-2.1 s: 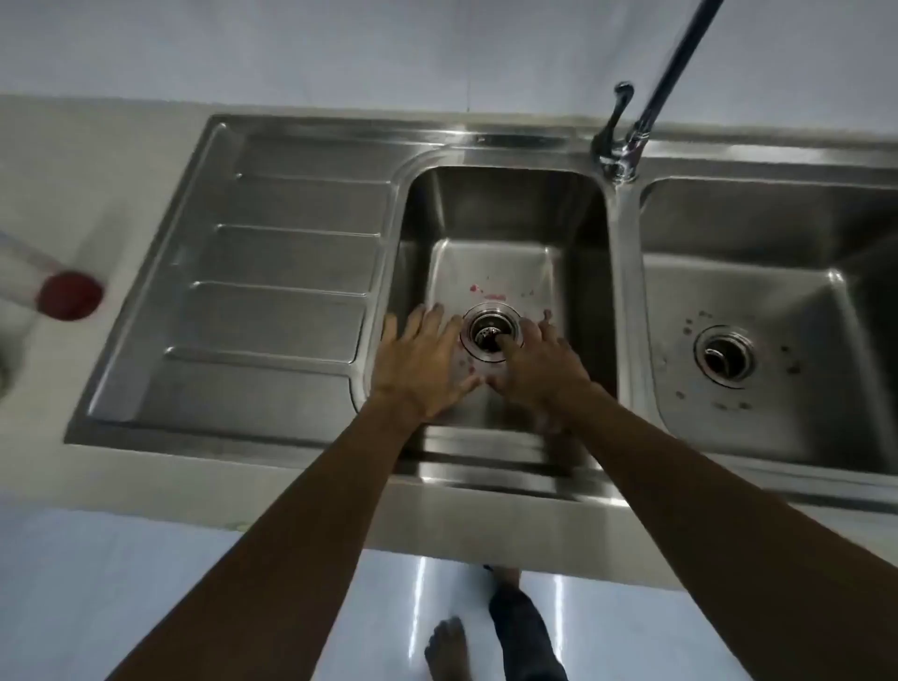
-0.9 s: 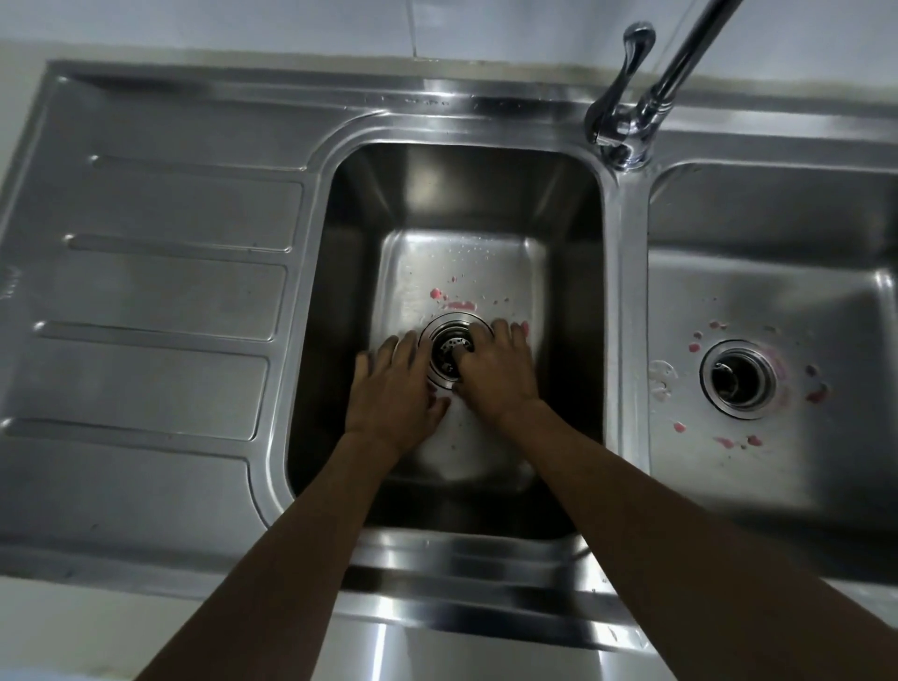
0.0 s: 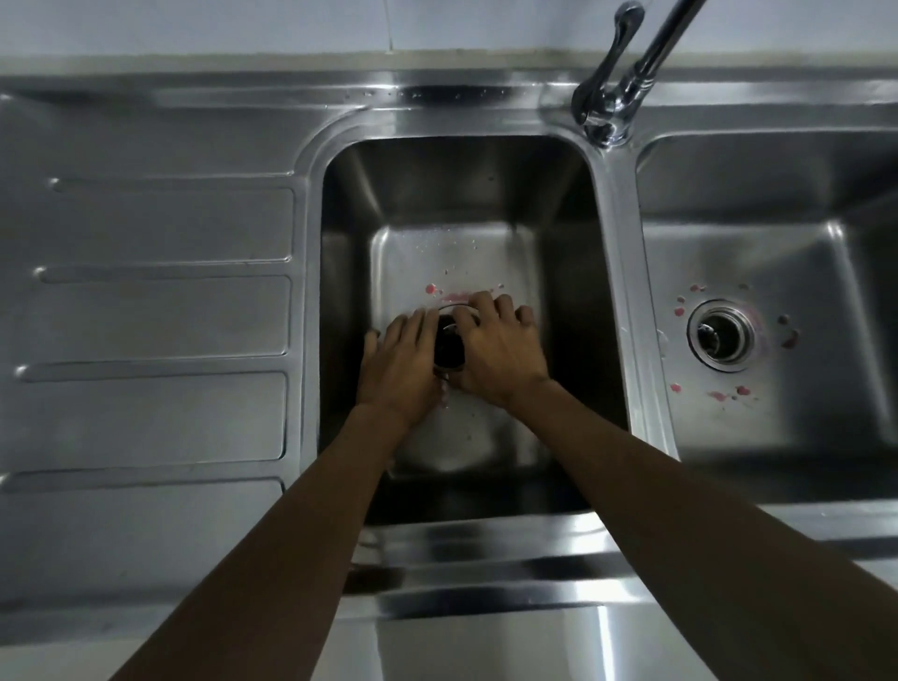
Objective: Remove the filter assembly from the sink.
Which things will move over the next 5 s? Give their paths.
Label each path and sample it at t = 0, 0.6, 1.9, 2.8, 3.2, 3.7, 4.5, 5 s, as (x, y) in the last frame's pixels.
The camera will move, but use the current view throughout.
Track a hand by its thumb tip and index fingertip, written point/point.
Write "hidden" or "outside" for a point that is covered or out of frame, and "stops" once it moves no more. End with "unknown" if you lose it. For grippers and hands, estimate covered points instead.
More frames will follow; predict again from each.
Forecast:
perforated metal strainer cup: (450, 341) (508, 312) (782, 381) stops
perforated metal strainer cup: (721, 336) (721, 336) (721, 336) (721, 336) (726, 332) (744, 332) (728, 373) (763, 371)
left hand: (449, 382)/(433, 306) (512, 356)/(509, 256) (801, 406)/(785, 348) (759, 376)/(724, 327) (739, 366)/(712, 337) (723, 349)/(714, 338) (708, 384)/(700, 339) (731, 401)/(723, 307)
right hand: (444, 374)/(461, 313) (506, 361)/(532, 260) (797, 411)/(809, 349) (755, 322)/(743, 302) (754, 354)/(739, 324) (758, 359)/(754, 341) (724, 397)/(723, 341) (746, 396)/(747, 333)

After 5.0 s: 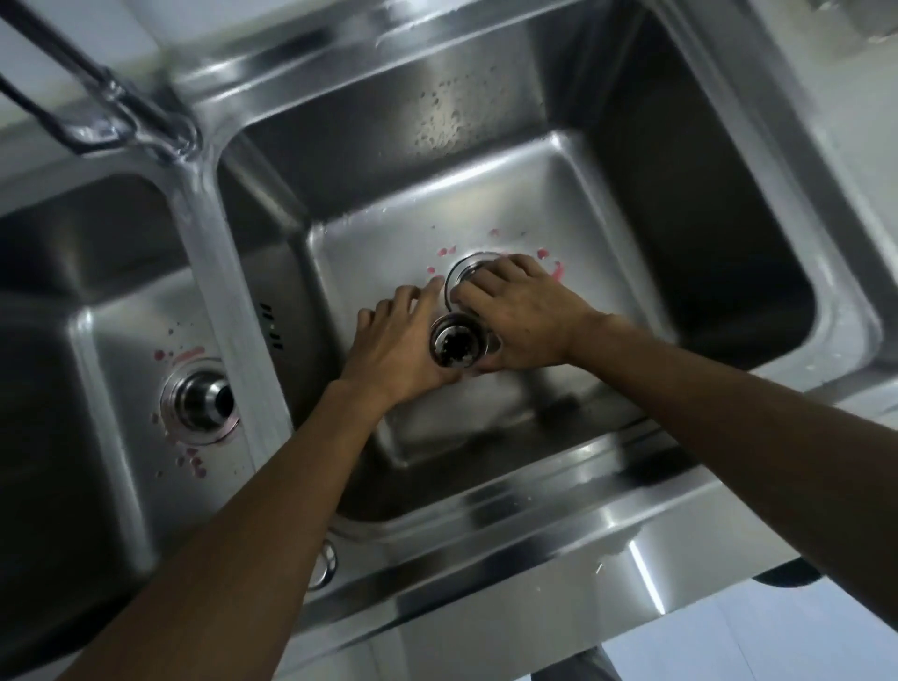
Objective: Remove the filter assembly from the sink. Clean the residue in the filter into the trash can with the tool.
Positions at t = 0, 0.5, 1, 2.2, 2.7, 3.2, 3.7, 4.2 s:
perforated metal strainer cup: (457, 341) (486, 338) hidden (473, 347) (478, 342) outside outside (804, 538)
thin red stick tool: hidden hidden outside (563, 274) (603, 314) outside outside (840, 562)
left hand: (469, 373)/(436, 275) (674, 163)/(648, 42) outside (495, 383)/(468, 290) (493, 374)/(461, 303) outside outside (778, 552)/(796, 511)
right hand: (466, 368)/(465, 295) (725, 110)/(752, 17) outside (578, 266)/(567, 253) (613, 311)/(596, 302) outside outside (846, 569)/(838, 559)

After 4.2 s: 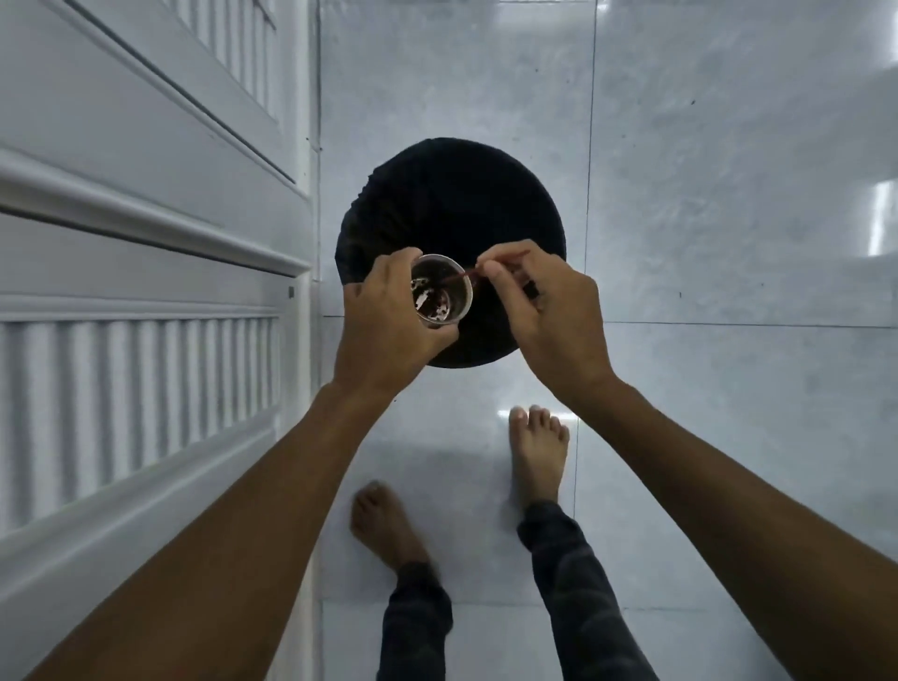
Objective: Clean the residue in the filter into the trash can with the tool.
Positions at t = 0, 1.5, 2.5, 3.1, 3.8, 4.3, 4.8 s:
perforated metal strainer cup: (439, 291) (466, 266) (458, 270) (458, 279) (456, 263) (461, 262) (464, 261)
thin red stick tool: (477, 271) (495, 264) hidden (494, 284) (514, 264) (523, 248) (517, 273)
left hand: (464, 323)/(421, 258) (482, 296)/(442, 231) (473, 304)/(431, 250) (466, 307)/(440, 251) (466, 294)/(439, 241) (468, 291)/(447, 236) (465, 290)/(451, 233)
right hand: (493, 267)/(485, 260) (507, 264)/(503, 255) (495, 285)/(493, 276) (501, 287)/(494, 280) (525, 260)/(516, 260) (530, 246)/(520, 246) (515, 267)/(506, 269)

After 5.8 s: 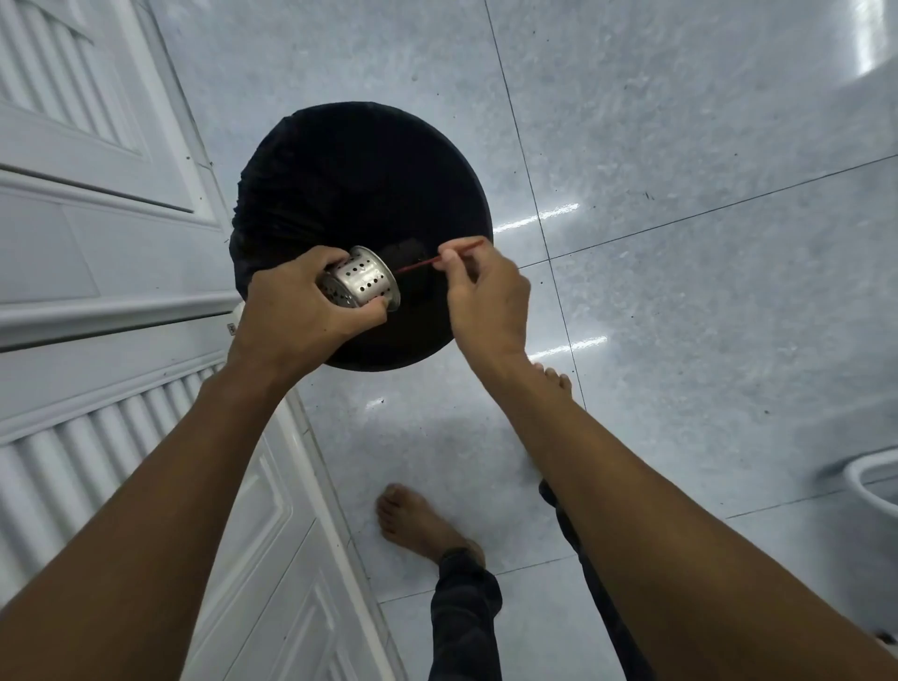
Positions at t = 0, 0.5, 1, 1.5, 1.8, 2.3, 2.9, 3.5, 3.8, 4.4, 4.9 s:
perforated metal strainer cup: (361, 281) (338, 278) (312, 252) (104, 200) hidden hidden outside outside outside outside hidden
thin red stick tool: (438, 258) (432, 231) (438, 173) (70, 46) hidden hidden hidden hidden hidden hidden hidden
left hand: (384, 301)/(350, 251) (370, 307)/(324, 237) (354, 292)/(283, 206) (236, 265)/(48, 118) unknown
right hand: (448, 249)/(441, 251) (443, 219)/(442, 225) (455, 154)/(448, 157) outside/(95, 18) unknown

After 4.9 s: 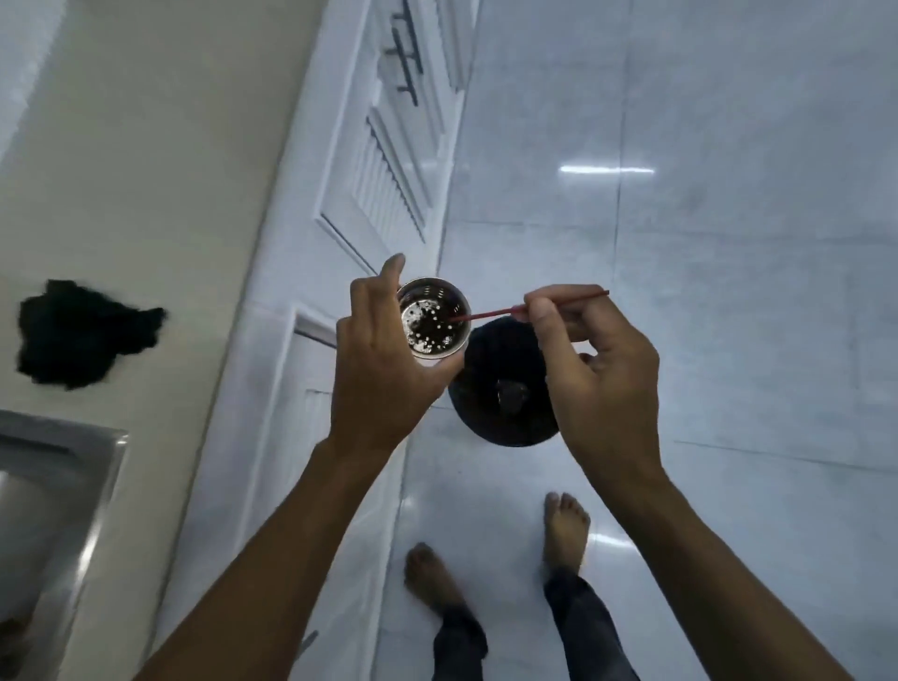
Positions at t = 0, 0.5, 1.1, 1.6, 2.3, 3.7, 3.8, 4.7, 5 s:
perforated metal strainer cup: (431, 319) (518, 364) (507, 376) (505, 375) (505, 374) (508, 378) (508, 377) (499, 382) (494, 384)
thin red stick tool: (528, 307) (560, 371) (542, 382) (527, 386) (534, 385) (554, 388) (540, 389) (536, 391) (540, 397)
left hand: (473, 335)/(397, 262) (535, 382)/(503, 331) (514, 396)/(502, 347) (510, 396)/(497, 347) (516, 394)/(499, 345) (513, 397)/(507, 345) (513, 396)/(506, 344) (506, 404)/(500, 347) (501, 404)/(494, 350)
right hand: (546, 298)/(534, 298) (571, 369)/(567, 365) (551, 380)/(547, 378) (535, 385)/(531, 381) (544, 389)/(542, 382) (563, 391)/(559, 387) (546, 390)/(541, 386) (542, 391)/(538, 387) (551, 399)/(547, 395)

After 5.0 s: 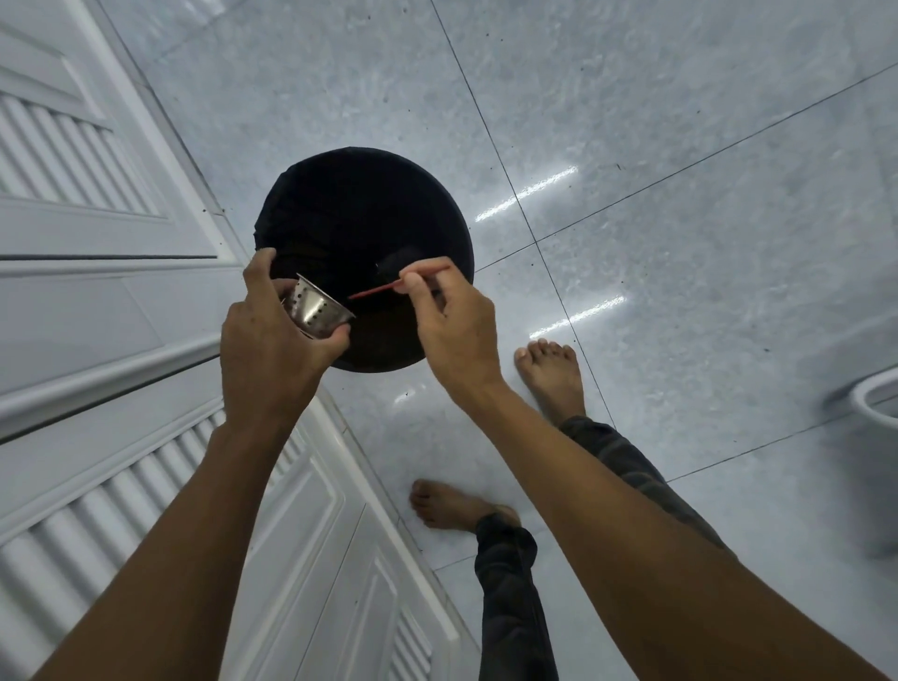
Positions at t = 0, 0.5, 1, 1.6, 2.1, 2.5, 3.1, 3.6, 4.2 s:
perforated metal strainer cup: (317, 307) (338, 301) (351, 305) (352, 316) (327, 319) (294, 299) hidden hidden outside
thin red stick tool: (397, 284) (392, 284) (388, 276) (406, 288) (421, 266) (421, 216) hidden hidden hidden
left hand: (352, 330)/(274, 253) (370, 321)/(292, 249) (384, 324)/(305, 251) (381, 333)/(301, 269) (365, 338)/(281, 282) (351, 309)/(237, 265) unknown
right hand: (414, 275)/(407, 272) (402, 276)/(395, 274) (392, 272)/(383, 273) (420, 273)/(415, 276) (432, 257)/(429, 255) (437, 200)/(430, 201) unknown

